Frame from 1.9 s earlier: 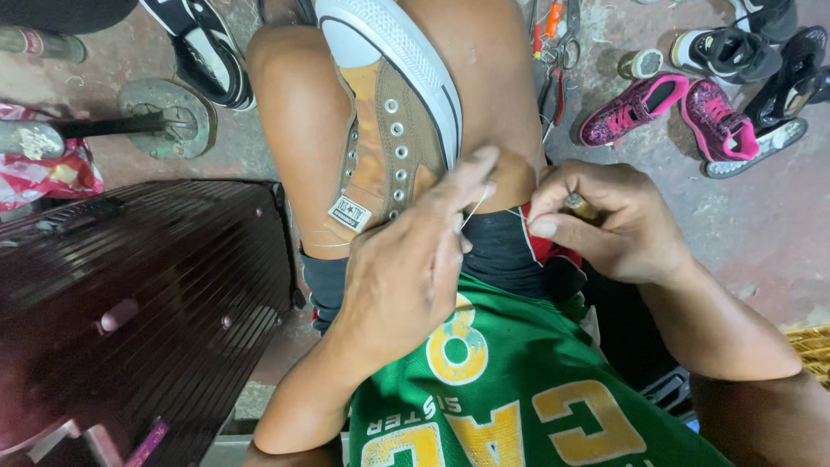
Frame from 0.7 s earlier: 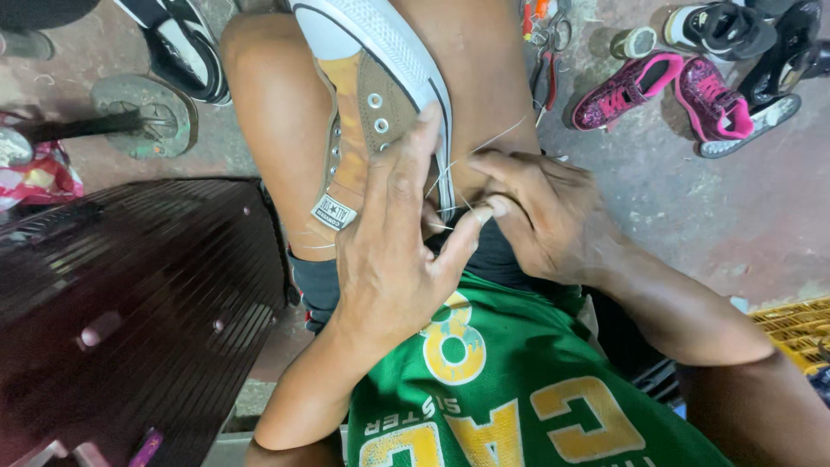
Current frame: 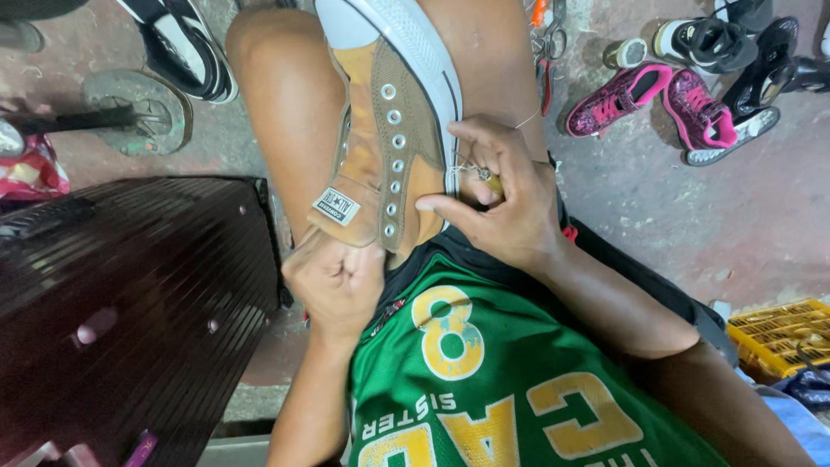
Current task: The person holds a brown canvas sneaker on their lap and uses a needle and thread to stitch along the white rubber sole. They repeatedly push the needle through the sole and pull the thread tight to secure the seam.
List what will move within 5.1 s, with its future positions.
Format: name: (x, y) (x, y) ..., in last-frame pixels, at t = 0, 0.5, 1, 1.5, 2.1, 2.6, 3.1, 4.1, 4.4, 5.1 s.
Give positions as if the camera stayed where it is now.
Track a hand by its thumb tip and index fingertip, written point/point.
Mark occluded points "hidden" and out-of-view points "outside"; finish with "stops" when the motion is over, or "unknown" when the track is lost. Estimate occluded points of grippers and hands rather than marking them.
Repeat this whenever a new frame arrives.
brown canvas sneaker: (392, 127) (395, 138) (394, 127) (391, 133) (390, 138) (390, 141) (396, 138) (405, 133) (396, 111) (396, 125)
wooden-handled stitching awl: (490, 180) (488, 176) (485, 178) (544, 196) (547, 179) (564, 146) (529, 177) (516, 138) (483, 104) (597, 75)
white thread: (464, 167) (285, 237) (463, 167) (479, 147) (479, 176) (492, 163) (467, 170) (455, 174) (465, 163) (487, 141)
left hand: (370, 235)/(365, 235) (255, 273)/(253, 272) (387, 201)/(392, 200) (390, 207)/(386, 200) (388, 233)/(378, 208) (344, 231)/(357, 229) (392, 217)/(395, 200) (398, 194)/(398, 197) (403, 192)/(404, 187) (427, 249)/(416, 185)
right hand: (423, 201)/(463, 128) (425, 194)/(464, 121) (423, 192)/(459, 121) (489, 229)/(512, 108) (501, 178)/(518, 181) (546, 138)/(536, 157) (547, 137)/(534, 161) (489, 140)/(491, 161) (444, 78)/(465, 100) (639, 26)/(585, 38)

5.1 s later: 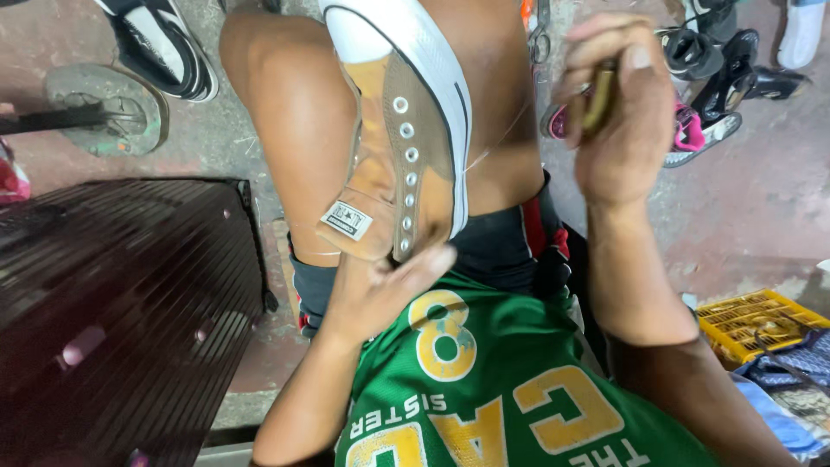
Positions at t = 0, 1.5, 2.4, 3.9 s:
brown canvas sneaker: (402, 135) (388, 133) (403, 126) (420, 135)
wooden-handled stitching awl: (600, 91) (528, 209) hidden (541, 156)
white thread: (490, 150) (506, 131) (506, 131) (380, 270)
left hand: (432, 257)/(418, 193) (407, 217)/(402, 189) (423, 198)/(416, 171) (343, 265)/(359, 267)
right hand: (643, 46)/(588, 53) (503, 189)/(473, 162) (476, 164)/(466, 150) (517, 160)/(502, 154)

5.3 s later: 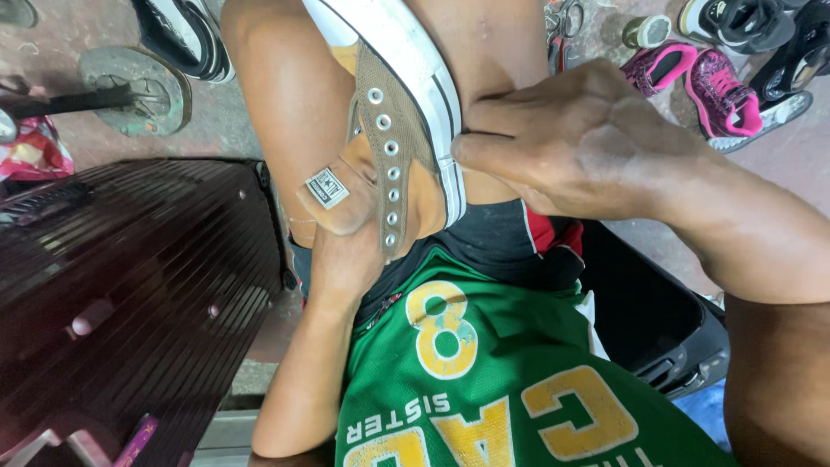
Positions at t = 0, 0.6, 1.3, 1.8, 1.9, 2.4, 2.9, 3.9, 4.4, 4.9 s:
brown canvas sneaker: (389, 135) (396, 126) (397, 126) (397, 128) (395, 126) (399, 124) (397, 127) (385, 125) (362, 98) (356, 68)
wooden-handled stitching awl: hidden hidden (494, 159) (491, 162) (495, 159) (516, 140) (527, 155) (549, 186) hidden hidden
white thread: (444, 160) (307, 225) (473, 159) (469, 162) (465, 161) (483, 149) (488, 164) (473, 184) (482, 134) (436, 141)
left hand: (393, 204)/(393, 191) (402, 205)/(403, 193) (400, 209)/(403, 200) (406, 207)/(407, 195) (409, 208)/(408, 188) (390, 225)/(400, 223) (471, 230)/(449, 205) (438, 208)/(438, 119) (493, 207)/(435, 104) (486, 173)/(426, 85)
right hand: (500, 157)/(482, 151) (476, 168)/(488, 165) (521, 171)/(508, 155) (509, 182)/(489, 164) (500, 182)/(488, 165) (513, 151)/(545, 141) (519, 177)/(556, 160) (492, 186)/(497, 179) (477, 141)/(479, 114) unknown

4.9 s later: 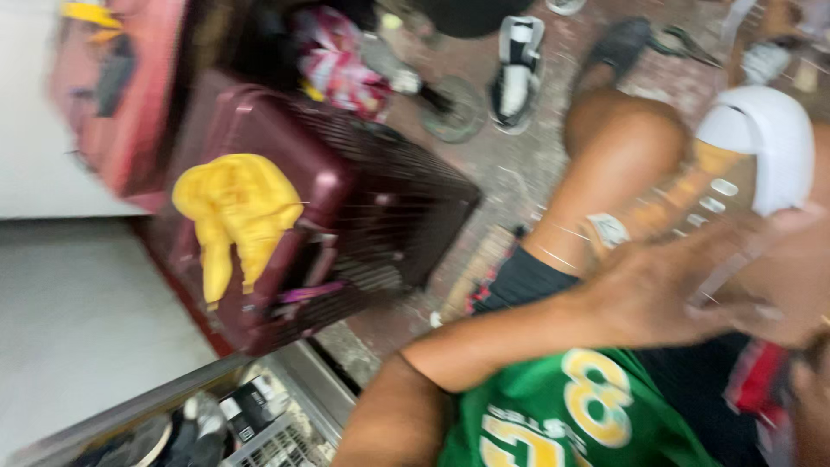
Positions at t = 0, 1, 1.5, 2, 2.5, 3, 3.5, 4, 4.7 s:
brown canvas sneaker: (711, 182) (708, 230) (706, 231) (713, 227) (690, 229) (680, 228) (683, 235) (697, 218) (717, 201)
wooden-handled stitching awl: hidden (798, 338) (787, 316) (787, 315) (800, 343) (794, 334) outside (734, 284) (779, 233)
white thread: (733, 266) (759, 299) (503, 248) (767, 284) (769, 277) (743, 302) (801, 291) outside outside
left hand: (764, 318)/(770, 221) (609, 296)/(623, 275) (483, 238)/(460, 262) (635, 272)/(651, 265) (621, 276)/(625, 274) (608, 278)/(609, 271) (625, 284)/(629, 283) (633, 296)/(639, 283) (648, 275)/(665, 264)

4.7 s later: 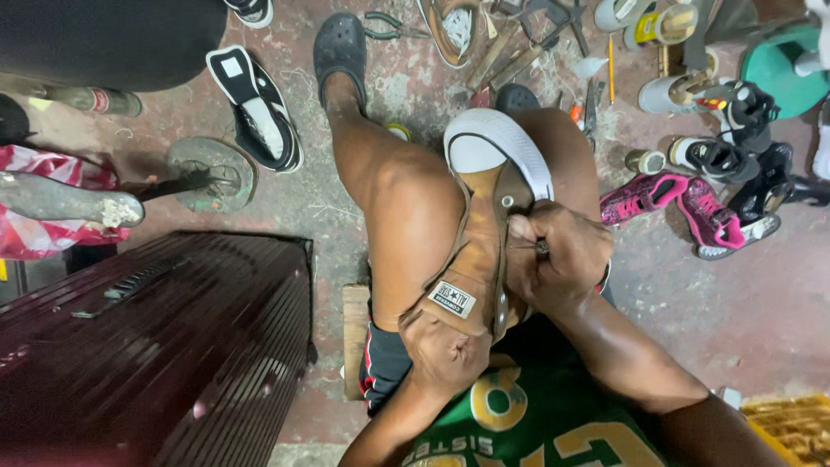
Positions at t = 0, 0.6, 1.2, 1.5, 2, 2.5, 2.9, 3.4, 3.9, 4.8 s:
brown canvas sneaker: (488, 223) (499, 250) (469, 264) (477, 267) (474, 263) (484, 257) (503, 252) (502, 247) (495, 248) (529, 241)
wooden-handled stitching awl: (541, 248) (687, 224) (656, 283) (615, 352) (609, 356) (608, 342) (575, 298) hidden hidden (642, 263)
white thread: (606, 275) (583, 260) (632, 294) stops
left hand: (479, 312)/(485, 301) (529, 353)/(505, 308) (460, 323)/(450, 288) (473, 343)/(465, 287) (476, 346)/(459, 292) (501, 341)/(493, 299) (525, 332)/(516, 292) (523, 319)/(517, 303) (520, 315)/(510, 288) (352, 382)/(320, 368)
right hand: (516, 218)/(524, 224) (672, 213)/(649, 223) (652, 281)/(641, 261) (582, 329)/(567, 311) (575, 330)/(560, 309) (583, 321)/(564, 296) (598, 313)/(573, 287) (577, 308)/(568, 292) (547, 290)/(556, 281) (606, 265)/(605, 259)

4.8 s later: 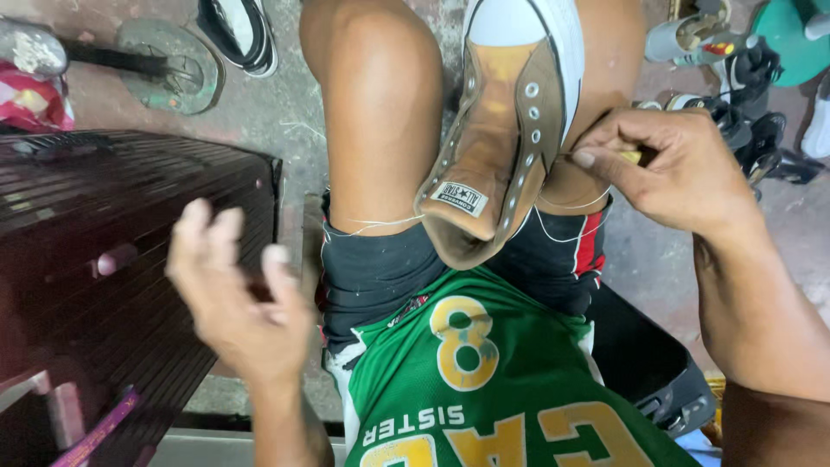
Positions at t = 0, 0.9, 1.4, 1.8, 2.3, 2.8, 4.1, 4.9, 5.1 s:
brown canvas sneaker: (506, 130) (471, 137) (454, 140) (452, 140) (458, 141) (470, 136) (497, 122) (500, 129) (504, 136)
wooden-handled stitching awl: (625, 156) (562, 170) (557, 170) (554, 171) (549, 171) hidden hidden (539, 192) (596, 206)
white thread: (379, 224) (537, 238) (525, 243) (524, 241) (533, 233) (571, 164) (582, 180) (493, 181) (532, 206)
left hand: (289, 256)/(248, 226) (428, 228)/(439, 222) (436, 212)/(445, 224) (448, 214)/(446, 218) (449, 228)/(449, 219) (426, 234)/(432, 225) (574, 186)/(583, 164) (476, 169)/(469, 149) (472, 173)/(474, 120)
right hand: (586, 158)/(586, 153) (570, 173)/(560, 165) (580, 170)/(565, 159) (565, 181)/(559, 169) (553, 180)/(565, 161) (613, 168)/(654, 167) (594, 189)/(636, 188) (530, 206)/(547, 175) (551, 210)/(559, 197)

